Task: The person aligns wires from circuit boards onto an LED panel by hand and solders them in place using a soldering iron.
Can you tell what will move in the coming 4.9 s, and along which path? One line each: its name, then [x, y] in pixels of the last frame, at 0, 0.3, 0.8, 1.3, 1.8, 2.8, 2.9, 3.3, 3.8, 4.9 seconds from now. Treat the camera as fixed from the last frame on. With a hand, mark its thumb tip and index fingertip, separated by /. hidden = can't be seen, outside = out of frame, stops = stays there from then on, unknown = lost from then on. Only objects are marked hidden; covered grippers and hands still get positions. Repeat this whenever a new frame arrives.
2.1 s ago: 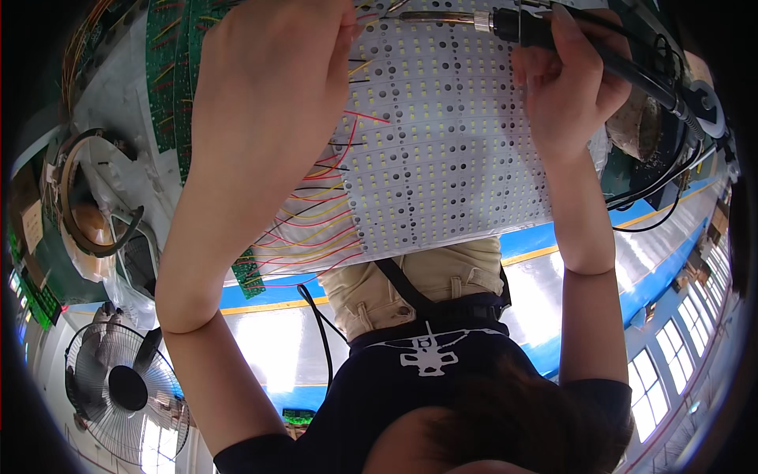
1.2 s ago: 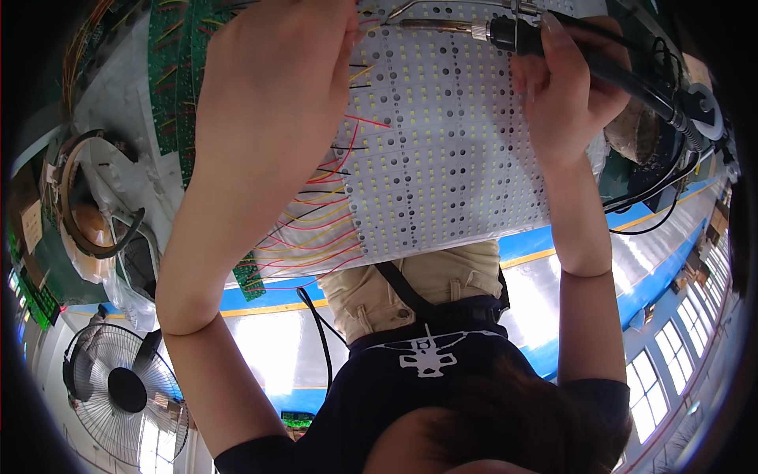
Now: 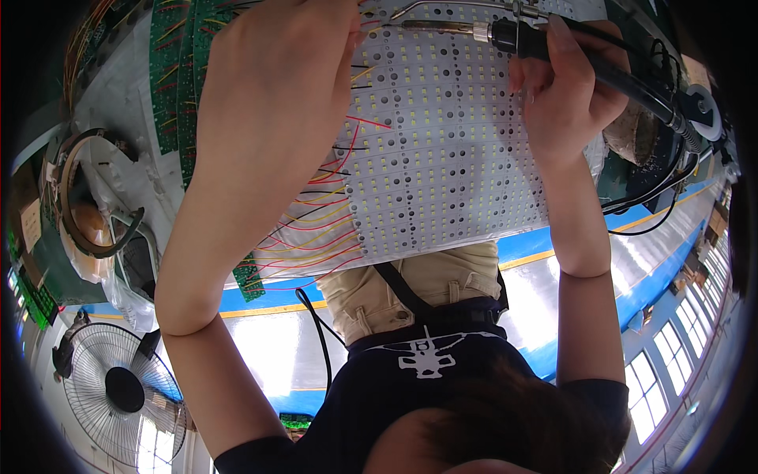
black soldering iron with solder feeder: [551, 45] [552, 45] [572, 40] [563, 30] [561, 26] [561, 31] [558, 29] [558, 28] [555, 40] hidden
right hand: [556, 30]/[564, 38] [558, 32]/[564, 39] [580, 34]/[576, 35] [562, 15]/[562, 24] [568, 5]/[571, 33] [568, 12]/[571, 38] [565, 12]/[567, 37] [571, 14]/[572, 39] [560, 18]/[566, 42] unknown

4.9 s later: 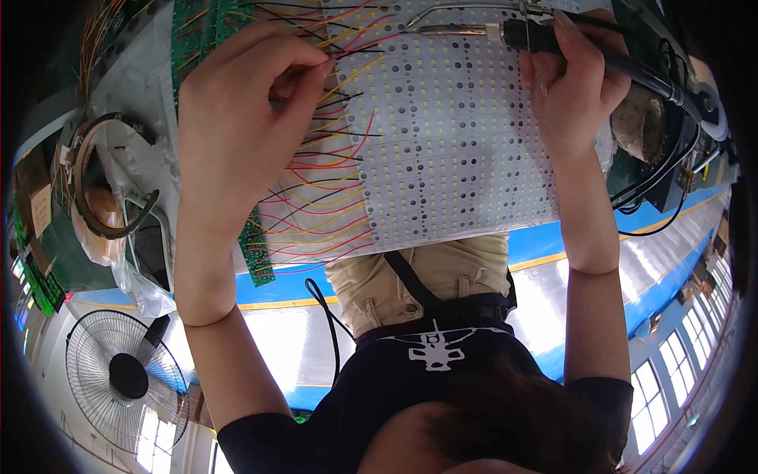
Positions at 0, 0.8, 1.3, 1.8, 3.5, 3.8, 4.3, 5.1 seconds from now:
black soldering iron with solder feeder: hidden [561, 44] [560, 44] [562, 43] [557, 19] [554, 24] [558, 36] [555, 37]
left hand: [319, 68]/[313, 58] [318, 67]/[317, 56] [317, 64]/[316, 55] [314, 67]/[316, 54] [261, 125]/[259, 106] [324, 85]/[317, 76] [321, 61]/[321, 54] [339, 62]/[335, 54]

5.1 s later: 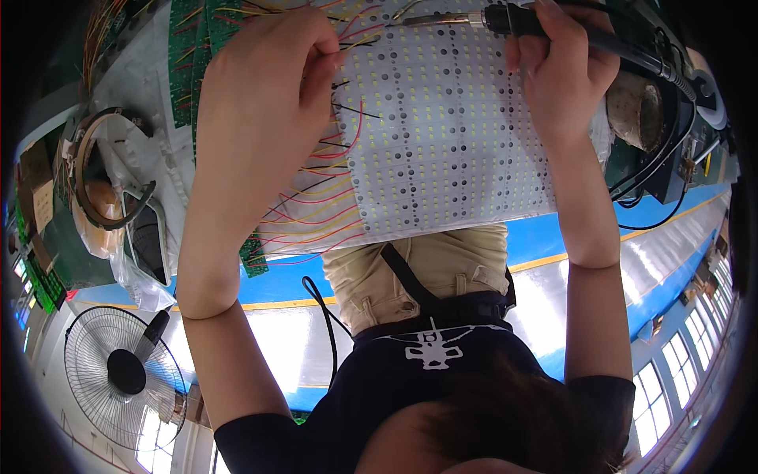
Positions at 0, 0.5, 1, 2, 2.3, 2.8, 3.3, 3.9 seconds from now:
left hand: [329, 56]/[325, 48] [331, 58]/[327, 50] [332, 57]/[328, 49] [327, 59]/[324, 48] [247, 90]/[256, 64] [297, 152]/[306, 127] [320, 121]/[333, 97] [343, 67]/[352, 47]

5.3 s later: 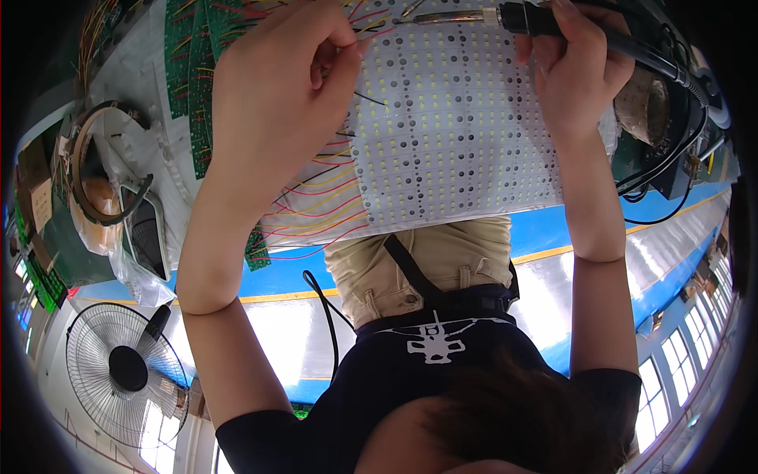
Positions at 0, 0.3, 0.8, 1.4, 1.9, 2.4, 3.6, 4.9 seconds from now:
black soldering iron with solder feeder: [557, 24] [555, 24] [555, 24] [560, 28] [554, 27] [556, 28] outside [531, 3]
left hand: [356, 45]/[338, 51] [358, 46]/[336, 52] [359, 46]/[337, 51] [358, 47]/[336, 52] [356, 49]/[334, 53] [354, 48]/[335, 52] [211, 52]/[197, 66] unknown
right hand: [561, 1]/[568, 24] outside/[563, 22] outside/[563, 25] [552, 7]/[563, 30] [553, 9]/[564, 31] [555, 8]/[568, 33] outside outside

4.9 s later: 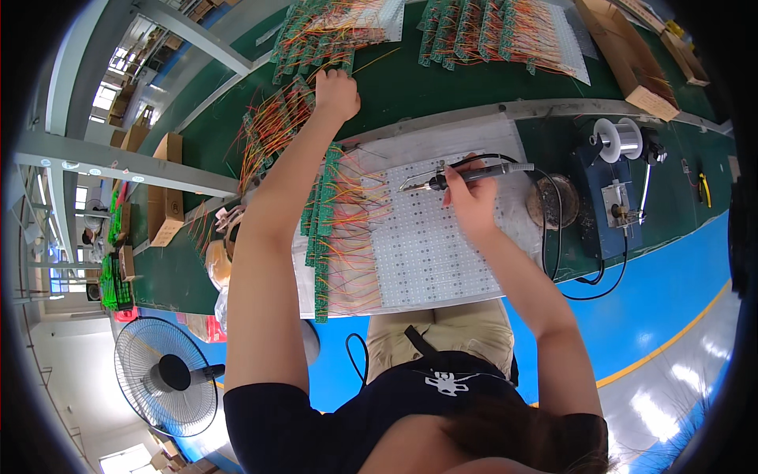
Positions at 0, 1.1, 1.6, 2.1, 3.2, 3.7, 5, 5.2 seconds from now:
black soldering iron with solder feeder: [467, 175] [467, 173] [477, 158] [483, 158] [487, 158] [487, 152] [486, 162] [486, 162]
green circuit board strip with colored wires: [322, 78] [326, 91] [354, 280] [353, 285] [351, 285] [350, 281] [325, 276] [325, 276]
left hand: [352, 97]/[344, 88] [262, 108]/[271, 99] [305, 259]/[304, 255] [306, 271]/[301, 265] [329, 279]/[326, 284] [332, 277]/[330, 284] [335, 215]/[332, 207] [360, 202]/[353, 197]
right hand: [444, 169]/[450, 177] [446, 163]/[450, 172] [463, 150]/[467, 157] [477, 147]/[478, 157] [471, 147]/[471, 160] [468, 146]/[468, 156] [481, 153]/[481, 165] [479, 154]/[479, 165]

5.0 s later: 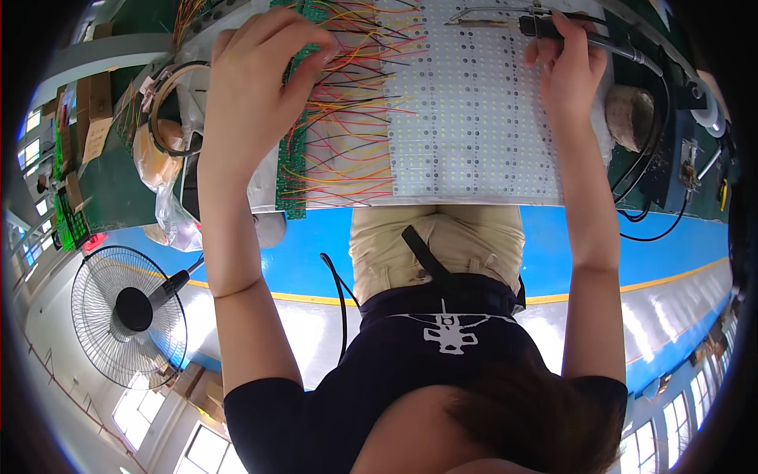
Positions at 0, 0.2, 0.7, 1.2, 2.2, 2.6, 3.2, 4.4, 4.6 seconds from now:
black soldering iron with solder feeder: [566, 32] [565, 32] [591, 42] [563, 46] [552, 51] stops
left hand: [324, 48]/[319, 35] [364, 34]/[352, 27] [392, 58]/[389, 55] [392, 60]/[390, 55] [397, 66]/[393, 65] [400, 69]/[395, 69] stops
right hand: [561, 19]/[557, 32] [558, 18]/[554, 31] [556, 15]/[555, 31] [562, 30]/[562, 46] [565, 39]/[564, 54] [555, 35]/[558, 54] [551, 38]/[553, 53] [548, 39]/[555, 60] [550, 40]/[556, 60]

